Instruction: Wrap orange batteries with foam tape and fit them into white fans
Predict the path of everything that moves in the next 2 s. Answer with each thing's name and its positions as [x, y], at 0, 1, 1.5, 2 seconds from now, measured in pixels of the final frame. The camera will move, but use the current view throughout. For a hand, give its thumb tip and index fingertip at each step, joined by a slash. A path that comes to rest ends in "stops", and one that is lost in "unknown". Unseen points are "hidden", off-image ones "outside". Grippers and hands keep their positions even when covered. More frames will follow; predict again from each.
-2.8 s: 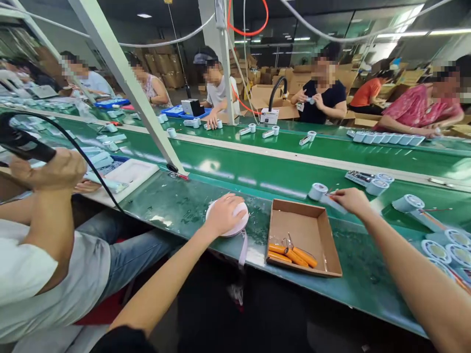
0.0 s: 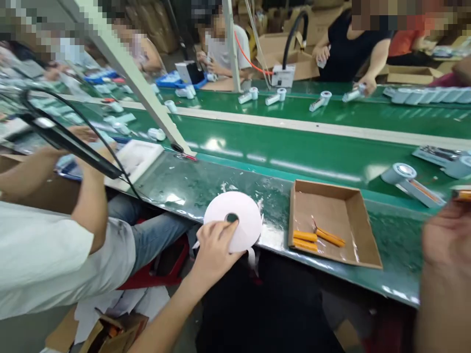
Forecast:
white foam tape roll: [233, 221] [245, 179] stops
white handheld fan: [157, 134] hidden hidden [298, 120]

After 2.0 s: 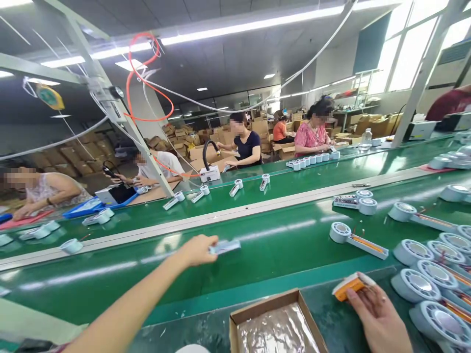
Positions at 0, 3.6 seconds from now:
white handheld fan: [222, 247] [337, 231]
right hand: [347, 291]/[353, 277] outside

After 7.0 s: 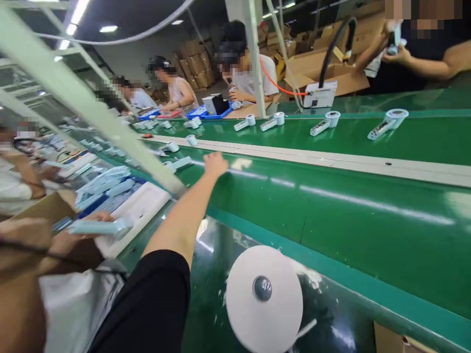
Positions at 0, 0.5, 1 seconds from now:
white handheld fan: [179, 164] [248, 188] [389, 236]

